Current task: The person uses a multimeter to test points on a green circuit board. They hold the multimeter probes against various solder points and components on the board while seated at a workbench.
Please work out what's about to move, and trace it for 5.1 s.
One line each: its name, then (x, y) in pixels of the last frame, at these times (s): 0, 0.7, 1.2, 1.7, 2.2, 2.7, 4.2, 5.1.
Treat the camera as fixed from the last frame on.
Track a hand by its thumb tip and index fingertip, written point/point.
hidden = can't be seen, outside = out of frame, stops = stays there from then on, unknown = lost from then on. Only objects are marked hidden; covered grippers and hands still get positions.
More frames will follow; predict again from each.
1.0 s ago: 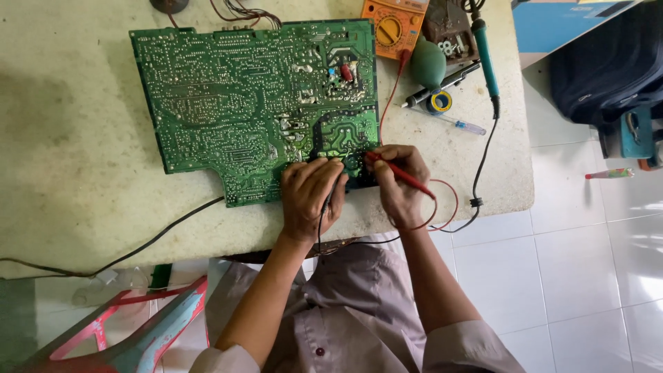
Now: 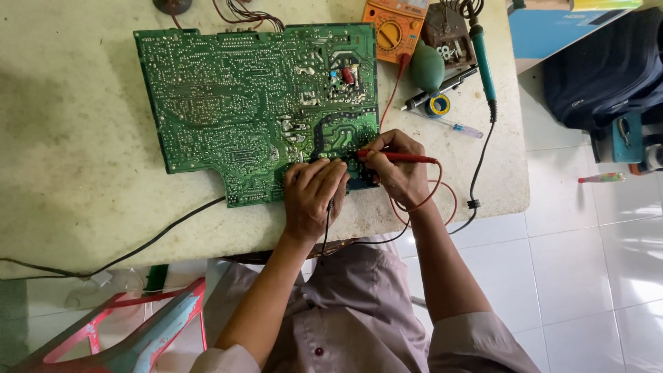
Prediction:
red multimeter probe: (398, 156) (395, 180) stops
black multimeter probe: (331, 197) (329, 194) (327, 195) (326, 195) (322, 163) (320, 162) (320, 161) (316, 166)
left hand: (347, 175)/(347, 164) (344, 173)/(340, 163) (344, 173)/(341, 163) (342, 174)/(340, 163) (340, 154)/(340, 147) (338, 150)/(340, 142) (338, 152)/(339, 144) (333, 156)/(336, 151)
right hand: (368, 155)/(371, 153) (368, 159)/(377, 160) (367, 160)/(374, 162) (365, 162)/(371, 162) (360, 166)/(368, 168) (361, 165)/(367, 168) (362, 164)/(367, 165) (368, 160)/(375, 163)

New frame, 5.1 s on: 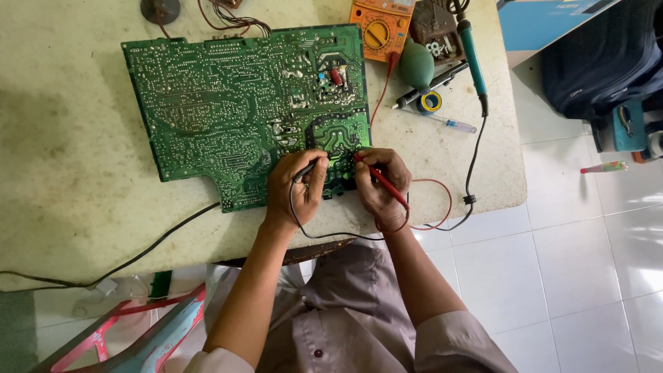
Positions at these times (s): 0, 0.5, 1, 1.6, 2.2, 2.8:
black multimeter probe: (307, 169) (306, 170) (307, 170) (307, 156) (312, 154) (313, 154)
left hand: (324, 158)/(327, 154) (325, 158)/(328, 154) (325, 158)/(328, 153) (328, 147)/(332, 145) (333, 146)/(334, 144) (333, 148)/(334, 144)

